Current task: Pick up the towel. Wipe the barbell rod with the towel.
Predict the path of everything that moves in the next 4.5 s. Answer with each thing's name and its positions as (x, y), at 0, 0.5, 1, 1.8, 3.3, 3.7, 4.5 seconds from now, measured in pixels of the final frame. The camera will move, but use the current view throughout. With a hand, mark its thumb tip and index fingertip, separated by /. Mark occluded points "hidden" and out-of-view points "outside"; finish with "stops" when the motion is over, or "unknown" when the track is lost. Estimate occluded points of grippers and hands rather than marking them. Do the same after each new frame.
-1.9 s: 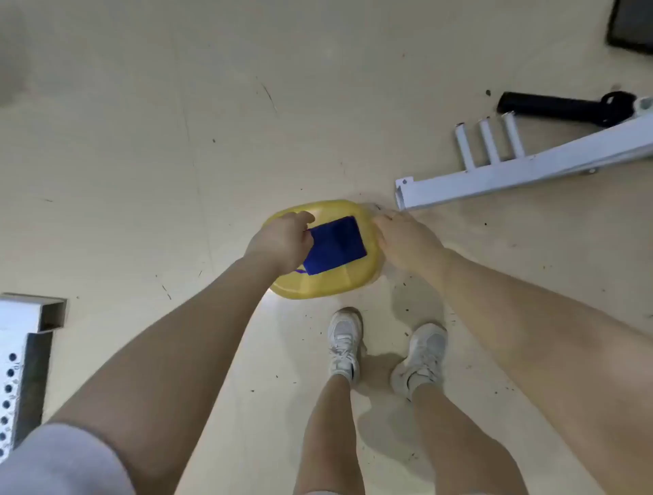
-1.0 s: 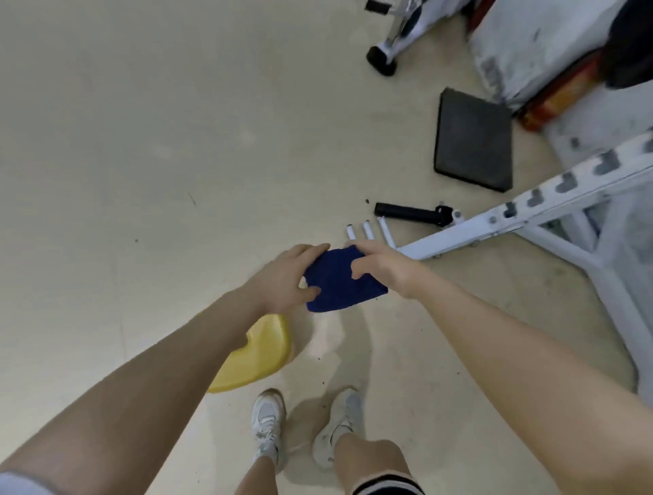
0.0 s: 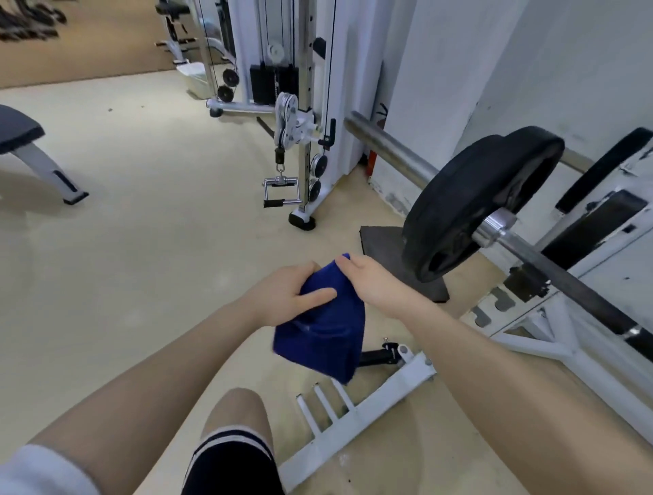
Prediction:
blue towel: (326, 325) (307, 176) (338, 112) (353, 125) (407, 180) (410, 185) (375, 144)
left hand: (335, 288)/(325, 284) (303, 175)/(304, 175) (336, 82)/(340, 86) (353, 116)/(357, 122) (378, 137)/(404, 125) (389, 157)/(413, 140) (373, 110)/(367, 123)
right hand: (334, 252)/(335, 279) (321, 161)/(323, 159) (385, 92)/(384, 87) (362, 105)/(364, 125) (439, 156)/(435, 181) (448, 162)/(441, 184) (394, 126)/(391, 146)

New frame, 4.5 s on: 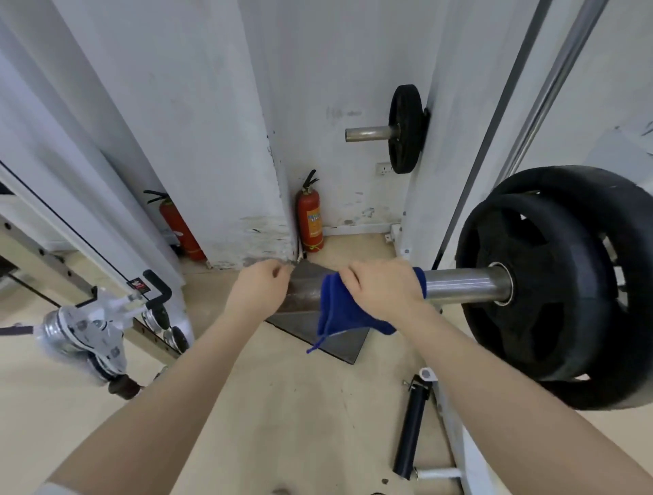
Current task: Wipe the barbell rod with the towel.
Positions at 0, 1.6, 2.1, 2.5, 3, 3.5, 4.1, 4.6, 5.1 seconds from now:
blue towel: (354, 306) (270, 312) (272, 313) (283, 322) (329, 292) (386, 292) (440, 292) (450, 279) (401, 295)
left hand: (284, 262)/(285, 278) (278, 297)/(289, 274) (278, 300)/(288, 274) (277, 296)/(287, 272) (276, 299)/(286, 272) (275, 300)/(288, 276) (335, 283)/(348, 257) (375, 293)/(379, 263) (369, 297)/(371, 262)
right hand: (342, 262)/(356, 283) (300, 297)/(287, 287) (306, 303)/(286, 290) (288, 315)/(312, 300) (291, 295)/(304, 277) (356, 277)/(366, 266) (412, 267)/(423, 272) (419, 273)/(424, 274) (386, 257)/(395, 266)

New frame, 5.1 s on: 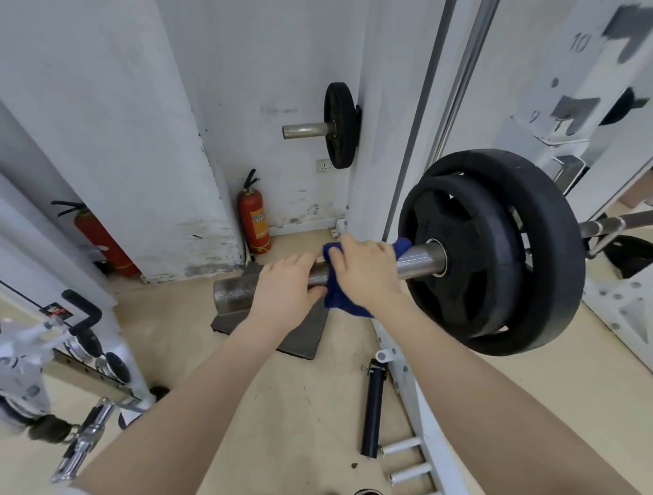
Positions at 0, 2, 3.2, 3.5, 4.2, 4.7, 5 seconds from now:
blue towel: (353, 278) (268, 322) (600, 294) outside (532, 250) (534, 240) (608, 202)
left hand: (324, 283)/(322, 249) (233, 299)/(243, 264) (579, 266)/(580, 236) (607, 249)/(560, 195) (566, 224)/(543, 198) (539, 216)/(532, 188) (581, 230)/(566, 215)
right hand: (335, 243)/(345, 251) (299, 298)/(280, 292) outside/(619, 251) outside (499, 254)/(495, 237) (522, 257)/(519, 252) (636, 160)/(610, 160)

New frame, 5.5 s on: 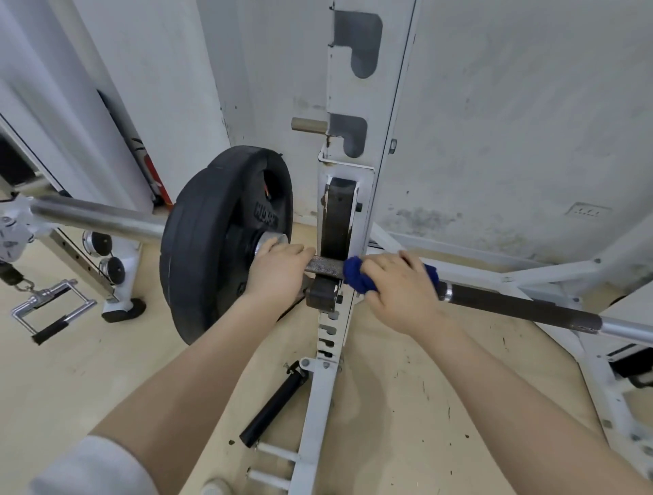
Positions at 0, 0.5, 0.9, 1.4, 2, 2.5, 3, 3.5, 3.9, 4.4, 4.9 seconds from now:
blue towel: (383, 276) (369, 285) (395, 288) (427, 289) (485, 298) (556, 312) (629, 327) (600, 329) (612, 336) (443, 365) (389, 295)
left hand: (293, 265)/(315, 237) (292, 258)/(310, 250) (289, 265)/(304, 249) (300, 268)/(310, 248) (366, 280)/(390, 257) (438, 307)/(434, 287) (443, 312)/(432, 296) (443, 295)/(433, 285) (445, 297)/(436, 283) (387, 285)/(390, 262) (366, 299)/(383, 275)
right hand: (370, 288)/(367, 282) (359, 267)/(362, 258) (390, 273)/(395, 277) (417, 272)/(423, 281) (445, 291)/(439, 291) (508, 297)/(507, 311) (602, 320)/(595, 322) (576, 303)/(580, 327) (565, 291)/(563, 298) (475, 319)/(463, 333) (410, 292)/(401, 284)

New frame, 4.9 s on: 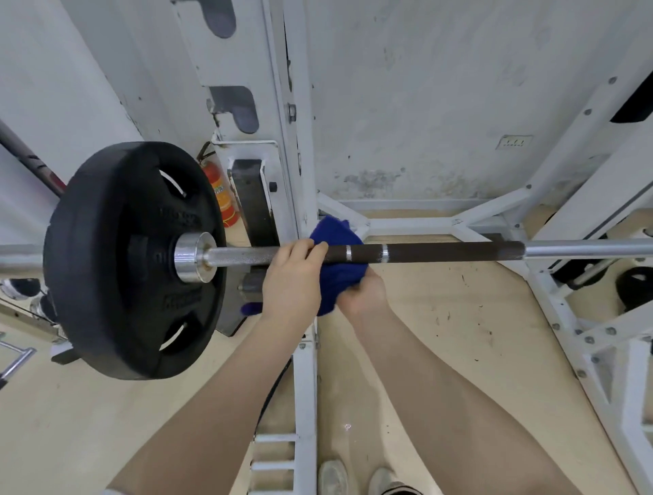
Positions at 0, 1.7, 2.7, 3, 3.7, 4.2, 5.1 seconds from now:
blue towel: (333, 269) (631, 237) (547, 277) (538, 248) (621, 261) (632, 256) outside
left hand: (307, 280)/(320, 252) (513, 243)/(512, 235) (497, 250)/(500, 239) (500, 250)/(501, 237) (498, 249)/(502, 236) (503, 248)/(504, 238) outside
right hand: (352, 261)/(341, 255) (620, 206)/(621, 219) (514, 224)/(517, 248) (518, 250)/(518, 254) (546, 218)/(546, 238) (635, 223)/(634, 246) outside

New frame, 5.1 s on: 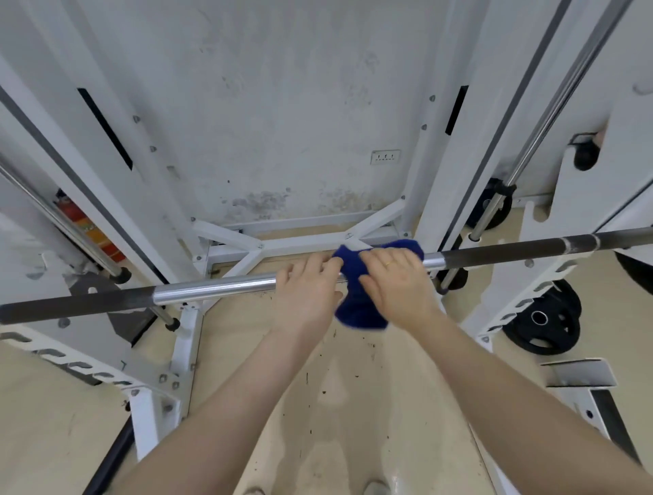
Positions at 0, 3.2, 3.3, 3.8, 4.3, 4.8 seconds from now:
blue towel: (369, 283) (235, 311) (247, 302) (311, 267) (381, 256) (439, 247)
left hand: (338, 282)/(337, 259) (151, 302)/(171, 296) (161, 293)/(180, 296) (172, 294)/(180, 289) (251, 299)/(265, 277) (384, 279)/(378, 251)
right hand: (367, 273)/(372, 266) (246, 297)/(243, 292) (265, 266)/(269, 263) (277, 261)/(300, 265) (371, 262)/(376, 250) (441, 255)/(438, 247)

